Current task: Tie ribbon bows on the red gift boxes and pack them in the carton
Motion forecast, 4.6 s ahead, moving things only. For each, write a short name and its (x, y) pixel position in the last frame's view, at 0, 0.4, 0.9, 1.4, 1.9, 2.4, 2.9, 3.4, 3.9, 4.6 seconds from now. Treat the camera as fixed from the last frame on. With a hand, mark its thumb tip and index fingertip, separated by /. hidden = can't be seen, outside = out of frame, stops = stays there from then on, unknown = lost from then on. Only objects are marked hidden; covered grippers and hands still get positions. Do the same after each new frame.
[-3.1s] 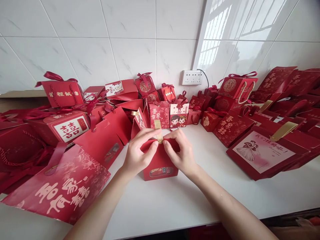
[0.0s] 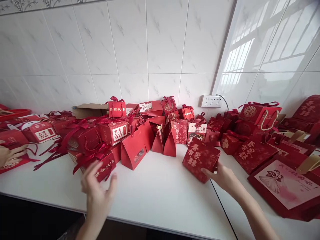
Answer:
red floral gift box with gold characters: (201, 160) (181, 139) stops
red cube gift box with ribbon: (100, 165) (96, 166) (114, 183) (176, 180) (186, 180) (184, 186) (180, 197) (172, 207) (170, 192) (170, 192)
left hand: (116, 172)/(103, 160) (103, 168)/(78, 165) (115, 191)/(92, 176) (179, 196)/(166, 179) (174, 180)/(167, 192) (145, 165)/(144, 170) (150, 120)/(157, 125) (153, 117)/(158, 125) (169, 169)/(171, 171) (170, 169)/(169, 173)
right hand: (201, 168)/(204, 164) (181, 150)/(186, 152) (186, 153)/(188, 152) (181, 160)/(179, 156) (205, 167)/(204, 170) (220, 174)/(222, 184) (210, 120)/(198, 127) (207, 110)/(193, 126) (176, 171)/(175, 176) (175, 173)/(176, 174)

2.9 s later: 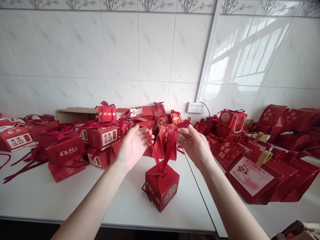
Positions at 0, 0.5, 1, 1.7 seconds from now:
red cube gift box with ribbon: (162, 186) (155, 191) (157, 188) (157, 188)
left hand: (140, 125)/(146, 130) (142, 122)/(147, 130) (157, 169)/(159, 171) (158, 170)/(158, 174)
right hand: (188, 125)/(181, 131) (186, 117)/(175, 130) (163, 171)/(163, 176) (163, 173)/(164, 175)

